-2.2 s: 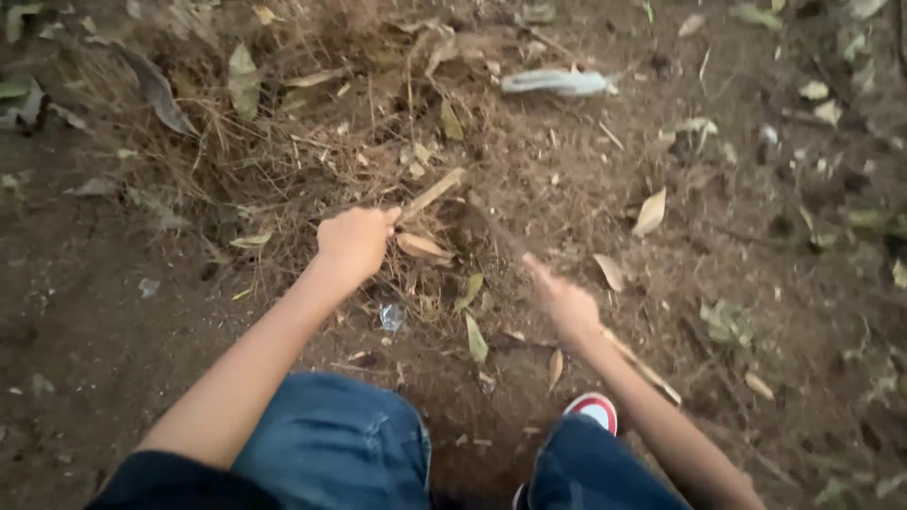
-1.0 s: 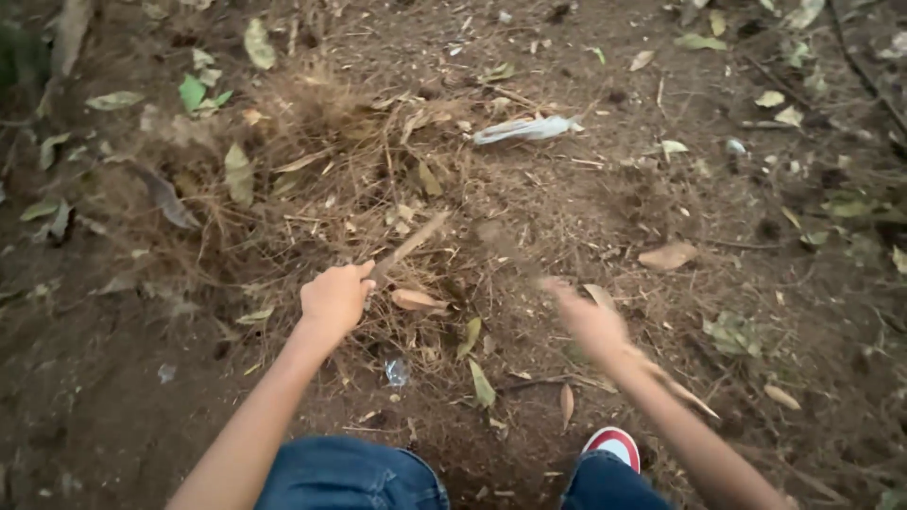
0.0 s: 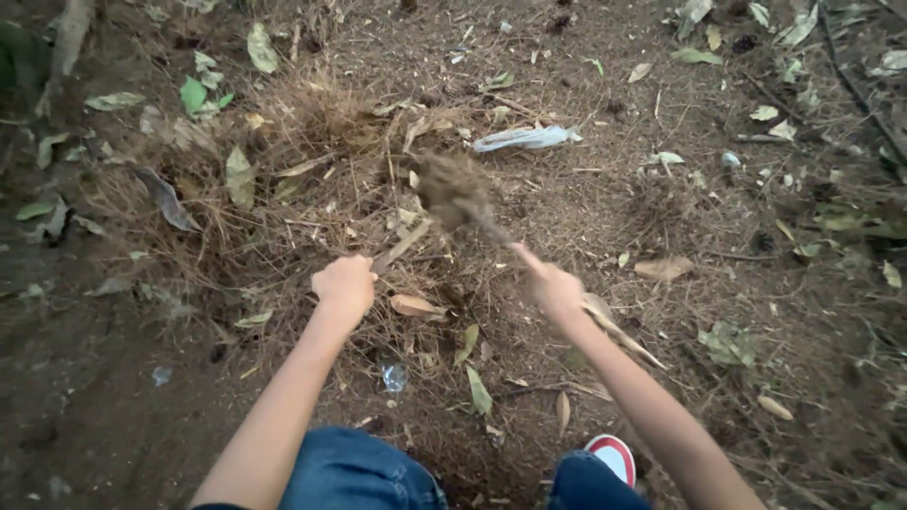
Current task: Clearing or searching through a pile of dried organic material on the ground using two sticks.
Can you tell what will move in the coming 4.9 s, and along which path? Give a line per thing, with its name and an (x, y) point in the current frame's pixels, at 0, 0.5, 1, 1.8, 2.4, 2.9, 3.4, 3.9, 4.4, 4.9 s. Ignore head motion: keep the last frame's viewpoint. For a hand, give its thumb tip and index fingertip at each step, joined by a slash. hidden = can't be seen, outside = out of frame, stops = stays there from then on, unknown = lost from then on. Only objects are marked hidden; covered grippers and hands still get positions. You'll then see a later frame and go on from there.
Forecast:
short flat wooden stick: (401, 246) (406, 243) (411, 244) (391, 241) (398, 251) (401, 246) (393, 241) (386, 237) (388, 251) (403, 255)
long thin stick: (507, 241) (545, 252) (608, 234) (571, 238) (475, 263) (572, 232) (556, 228) (464, 297) (597, 244) (598, 263)
pile of dried pine needles: (300, 201) (298, 199) (282, 196) (275, 204) (275, 202) (288, 205) stops
right hand: (541, 272)/(523, 249) (573, 286)/(563, 259) (627, 280)/(625, 252) (590, 272)/(583, 242) (507, 285)/(500, 265) (596, 272)/(591, 238) (575, 262)/(569, 238) (501, 314)/(489, 298) (605, 289)/(605, 270) (619, 310)/(611, 285)

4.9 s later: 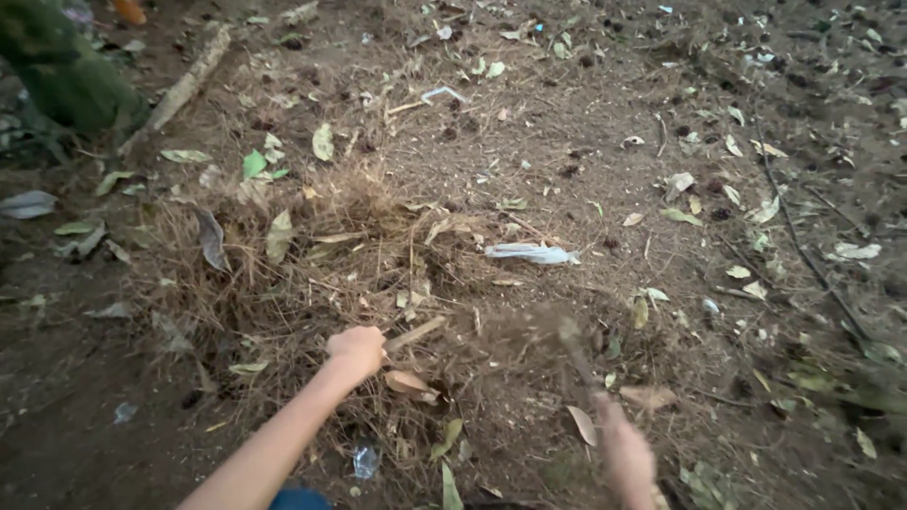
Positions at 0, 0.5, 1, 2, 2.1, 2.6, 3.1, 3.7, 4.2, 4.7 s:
short flat wooden stick: (414, 334) (413, 337) (401, 344) (404, 341) (409, 343) (406, 348) (413, 342) (407, 326) (402, 329) (393, 326)
long thin stick: (590, 380) (473, 397) (592, 374) (460, 403) (461, 401) (619, 375) (575, 386) (471, 370) (574, 367) (584, 364)
left hand: (382, 354)/(373, 349) (379, 361)/(371, 355) (372, 363)/(363, 357) (369, 358)/(368, 354) (371, 359)/(369, 354) (371, 363)/(365, 357) (374, 356)/(373, 353) (371, 350)/(369, 346) (368, 348)/(360, 343) (360, 350)/(352, 346)
right hand: (605, 431)/(599, 404) (505, 422)/(497, 428) (606, 421)/(603, 400) (490, 431)/(483, 419) (486, 428)/(486, 416) (635, 412)/(639, 400) (580, 417)/(578, 395) (494, 393)/(488, 390) (583, 406)/(581, 380) (590, 399)/(591, 388)

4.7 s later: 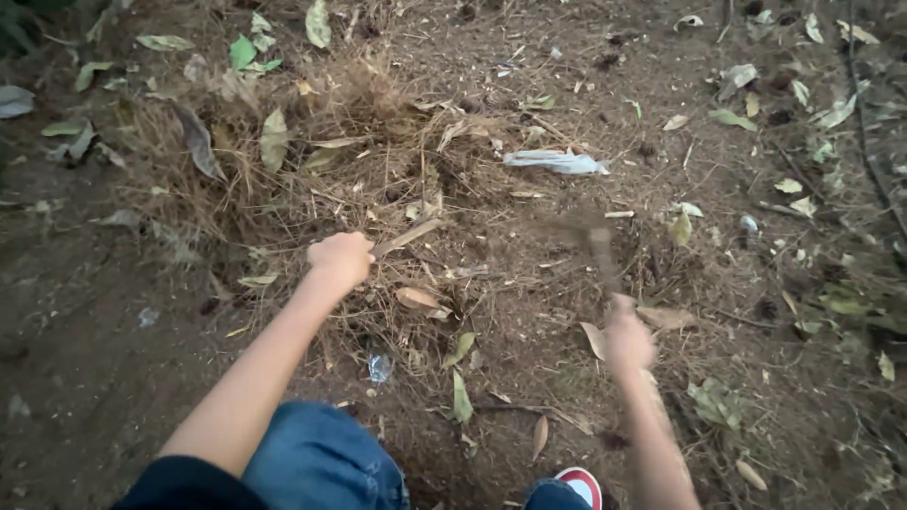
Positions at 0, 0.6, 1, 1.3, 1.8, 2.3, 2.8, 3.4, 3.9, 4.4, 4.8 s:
short flat wooden stick: (407, 237) (431, 214) (430, 219) (433, 220) (429, 231) (438, 235) (417, 241) (412, 242) (434, 219) (388, 229) (389, 233)
long thin stick: (609, 278) (484, 220) (656, 268) (488, 230) (665, 284) (481, 307) (602, 279) (650, 289) (468, 274) (641, 277) (486, 276)
left hand: (373, 261)/(365, 257) (394, 243)/(390, 240) (396, 249)/(393, 243) (401, 249)/(397, 246) (396, 253)/(390, 251) (401, 257)/(400, 255) (382, 263)/(371, 260) (375, 263)/(366, 257) (397, 239)/(392, 231) (357, 252)/(345, 250) (349, 260)/(346, 256)
right hand: (613, 312)/(615, 302) (502, 251)/(496, 239) (649, 300)/(662, 287) (519, 259)/(516, 260) (651, 311)/(663, 296) (513, 343)/(504, 319) (611, 319)/(609, 304) (643, 322)/(646, 312) (492, 302)/(485, 298) (629, 310)/(636, 296) (507, 307)/(500, 295)

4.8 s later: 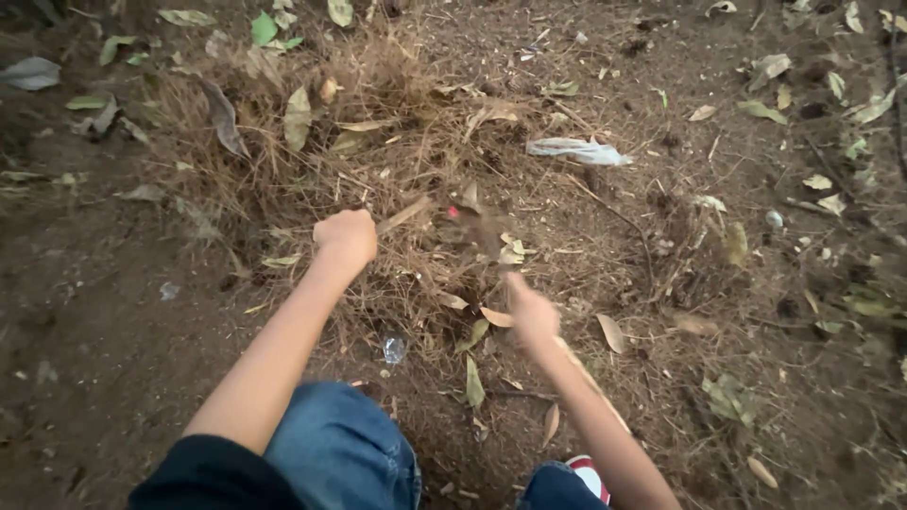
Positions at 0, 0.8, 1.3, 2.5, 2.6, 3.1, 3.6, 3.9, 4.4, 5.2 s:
short flat wooden stick: (402, 215) (406, 221) (411, 227) (418, 226) (418, 228) (424, 227) (421, 240) (420, 239) (423, 235) (413, 240)
long thin stick: (499, 262) (495, 275) (644, 267) (485, 274) (512, 268) (599, 276) (658, 291) (591, 306) (610, 284) (553, 297)
small red piece: (452, 213) (484, 240) (521, 247) (521, 247) (521, 247) (521, 247) (590, 235) (595, 219) stops
left hand: (362, 240)/(359, 237) (369, 237)/(366, 233) (383, 244)/(372, 237) (385, 245)/(378, 241) (384, 245)/(378, 242) (390, 247)/(380, 243) (388, 254)/(378, 248) (384, 252)/(379, 247) (390, 251)/(380, 245) (382, 256)/(372, 248)
right hand: (519, 294)/(512, 282) (517, 303)/(509, 296) (641, 304)/(638, 300) (508, 301)/(506, 290) (529, 298)/(528, 290) (599, 301)/(590, 312) (651, 336)/(656, 312) (601, 319)/(590, 322) (618, 313)/(611, 310) (575, 310)/(574, 303)

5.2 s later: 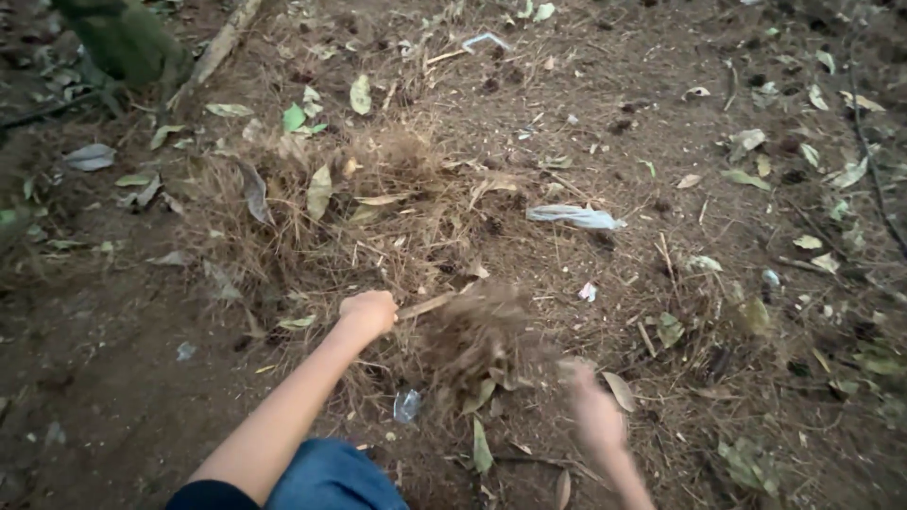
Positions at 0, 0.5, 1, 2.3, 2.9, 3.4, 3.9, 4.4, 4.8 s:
short flat wooden stick: (424, 306) (424, 312) (426, 310) (427, 315) (429, 314) (422, 265) (384, 293) (357, 386) (345, 431)
long thin stick: (560, 363) (539, 376) (614, 371) (539, 378) (685, 375) (481, 370) (676, 368) (465, 312) (485, 286)
pile of dried pine needles: (357, 224) (356, 228) (353, 226) (357, 229) (357, 229) (357, 229) (357, 229) (344, 230) (334, 228)
orange-brown dry leaf: (517, 384) (517, 384) (551, 378) hidden (554, 385) stops
left hand: (393, 321)/(384, 313) (394, 321)/(383, 315) (391, 325)/(387, 318) (389, 330)/(386, 324) (396, 334)/(387, 328) (382, 298)/(385, 286) (344, 328)/(347, 309) (297, 480)/(296, 438) outside
right hand: (582, 376)/(581, 369) (564, 414)/(554, 392) (627, 394)/(626, 384) (552, 403)/(544, 396) (685, 407)/(687, 400) (503, 402)/(499, 390) (664, 404)/(671, 399) (487, 339)/(481, 327) (496, 311)/(495, 297)

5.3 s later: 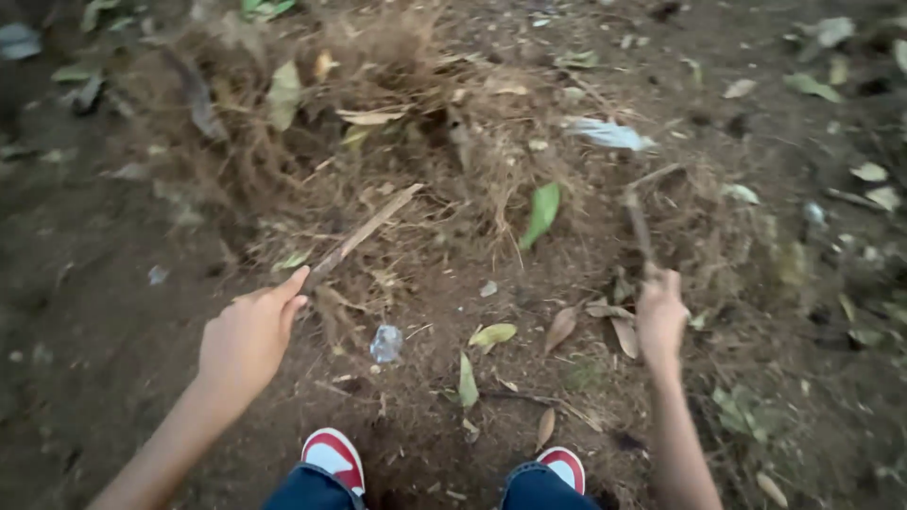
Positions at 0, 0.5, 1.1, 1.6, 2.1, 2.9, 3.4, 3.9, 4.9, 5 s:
short flat wooden stick: (361, 234) (441, 228) (447, 248) (447, 259) (432, 211) (431, 229) (424, 238) (434, 240) stops
long thin stick: (645, 248) (559, 250) (702, 240) (587, 231) (548, 255) (646, 280) (622, 257) (517, 316) (640, 282) (569, 292)
pile of dried pine needles: (323, 130) (351, 129) (359, 130) (349, 127) stops
broad green leaf: (541, 214) (585, 235) (672, 248) (664, 265) stops
left hand: (304, 302)/(306, 269) (400, 253)/(397, 249) (413, 279)/(409, 277) (413, 288)/(412, 279) (387, 265)/(391, 249) (386, 269)/(388, 250) (380, 274)/(383, 257) (386, 275)/(387, 259) stops
right hand: (650, 283)/(651, 272) (575, 286)/(568, 280) (691, 283)/(696, 270) (596, 271)/(594, 259) (571, 296)/(559, 282) (645, 322)/(644, 307) (633, 301)/(634, 285) (541, 348)/(539, 344) (651, 320)/(646, 309) (597, 325)/(583, 314)

